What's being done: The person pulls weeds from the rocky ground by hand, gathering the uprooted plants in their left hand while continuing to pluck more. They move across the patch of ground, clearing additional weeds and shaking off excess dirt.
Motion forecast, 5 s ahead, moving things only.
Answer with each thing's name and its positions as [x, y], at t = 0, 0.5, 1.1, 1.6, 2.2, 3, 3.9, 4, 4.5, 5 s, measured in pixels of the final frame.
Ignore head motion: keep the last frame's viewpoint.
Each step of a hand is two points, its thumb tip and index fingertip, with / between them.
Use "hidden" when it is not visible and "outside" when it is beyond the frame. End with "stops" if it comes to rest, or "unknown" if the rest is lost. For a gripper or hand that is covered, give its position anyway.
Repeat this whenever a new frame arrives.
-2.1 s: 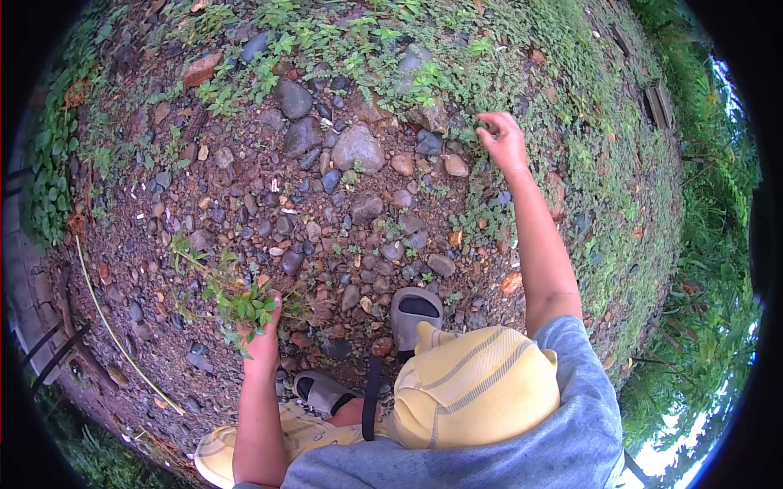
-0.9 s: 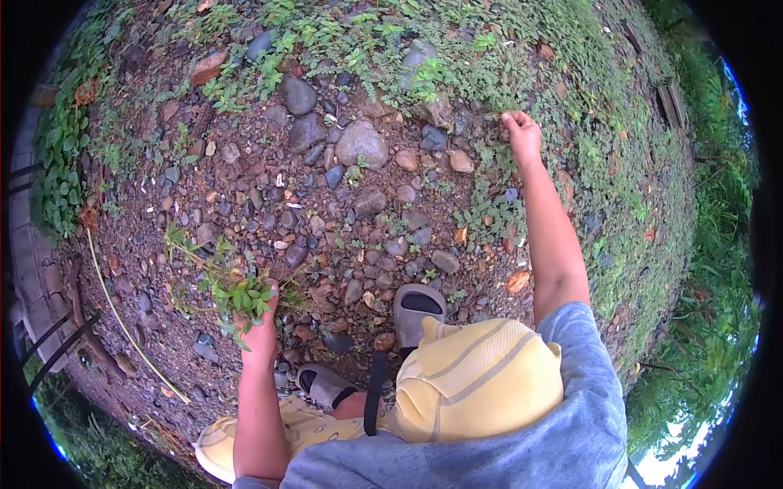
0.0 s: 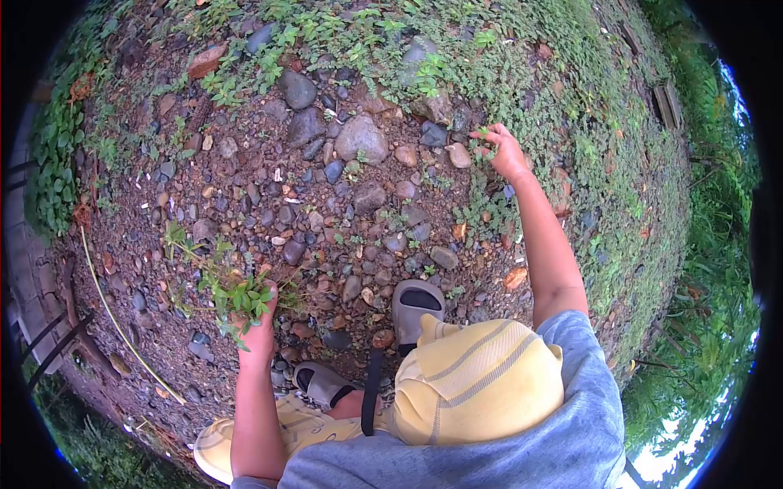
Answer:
clump of small-leaved weeds with roots: [483, 143] [490, 140] [517, 164] [471, 176] [476, 205] [466, 221] [472, 263] [475, 255] [504, 198] [499, 202]
right hand: [481, 152]/[474, 135] [487, 141]/[486, 135] [521, 146]/[524, 147] [483, 201]/[470, 175] [482, 211]/[491, 202] [480, 228]/[481, 228] [484, 266]/[477, 263] [495, 257]/[488, 250] [493, 214]/[523, 187] [500, 216]/[513, 205]

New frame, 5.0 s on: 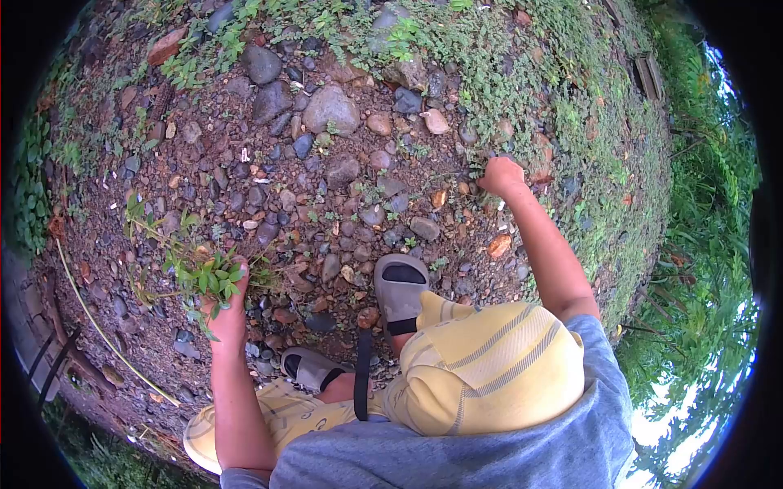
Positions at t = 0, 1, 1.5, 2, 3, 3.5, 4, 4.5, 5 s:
bunch of leafy green weeds: [206, 273] [198, 275] [188, 279] [199, 270] [192, 272] [193, 273] [195, 272] [195, 268] [189, 265]
clump of small-leaved weeds with roots: [480, 169] [478, 172] [518, 179] [525, 168] [505, 174] [498, 175] [499, 180] [498, 176] [546, 159]
left hand: [244, 271]/[224, 259] [233, 273]/[217, 261] [222, 274]/[208, 262] [235, 270]/[220, 257] [228, 265]/[207, 253] [227, 269]/[213, 255] [228, 267]/[214, 254] [231, 266]/[212, 250] [224, 260]/[207, 247]
right hand: [481, 183]/[494, 172] [485, 178]/[492, 177] [525, 189]/[529, 183] [520, 179]/[533, 178] [500, 188]/[517, 187] [498, 190]/[511, 185] [502, 190]/[512, 189] [500, 189]/[511, 187] [552, 171]/[560, 170]

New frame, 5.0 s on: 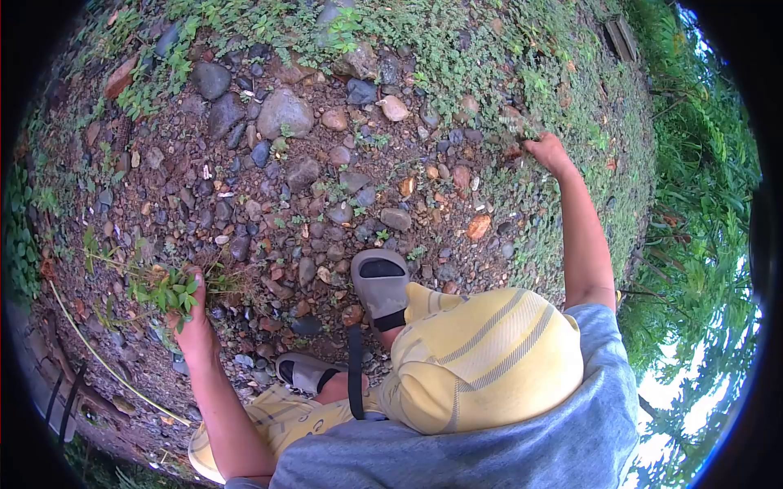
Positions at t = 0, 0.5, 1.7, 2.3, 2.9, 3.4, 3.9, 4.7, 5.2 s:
bunch of leafy green weeds: [165, 290] [168, 293] [169, 292] [163, 292] [165, 291] [166, 316] [169, 337] stops
clump of small-leaved weeds with roots: [517, 132] [492, 168] [490, 175] [500, 171] [497, 149] [317, 127] [327, 69] [324, 73] [309, 98]
left hand: [196, 280]/[180, 269] [197, 284]/[185, 273] [199, 282]/[180, 272] [192, 281]/[176, 273] [195, 283]/[181, 272] [193, 302]/[183, 295] [200, 326]/[188, 316] stops
right hand: [525, 144]/[534, 142] [492, 181]/[513, 178] [495, 182]/[507, 180] [502, 183]/[508, 177] [511, 162]/[514, 146] [333, 113]/[326, 108] [336, 59]/[338, 53] [350, 67]/[352, 69] [331, 85]/[325, 81]

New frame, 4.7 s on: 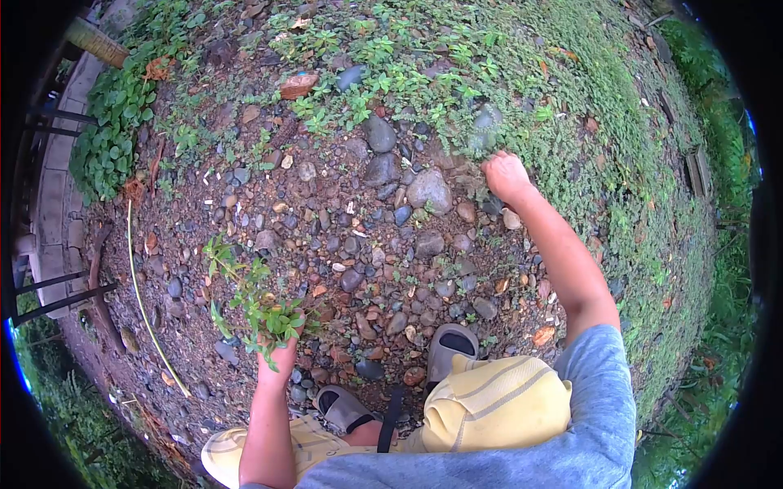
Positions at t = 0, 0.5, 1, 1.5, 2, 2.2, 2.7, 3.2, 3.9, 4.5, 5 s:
bunch of leafy green weeds: [264, 313] [266, 313] [255, 323] [254, 325] [263, 321] [264, 321] [255, 326] [253, 331] [247, 332] [250, 331] [255, 333]
clump of small-leaved weeds with roots: [470, 171] [455, 188] [470, 179] [475, 178] [418, 199] [422, 156] [437, 140] [385, 139] [386, 134] [422, 133] [428, 129]
left hand: [301, 320]/[289, 308] [302, 320]/[290, 308] [288, 326]/[277, 315] [287, 332]/[275, 321] [296, 327]/[284, 317] [299, 327]/[288, 315] [291, 330]/[278, 320] [288, 336]/[276, 325] [284, 335]/[274, 326] [287, 335]/[274, 325] [291, 338]/[282, 329]
right hand: [491, 174]/[491, 176] [476, 184]/[472, 179] [479, 161]/[481, 153] [483, 161]/[484, 164] [434, 184]/[424, 180] [435, 139]/[429, 132] [443, 122]/[443, 123] [393, 123]/[389, 118] [408, 124]/[405, 126] [445, 126]/[430, 112] [450, 115]/[452, 114]

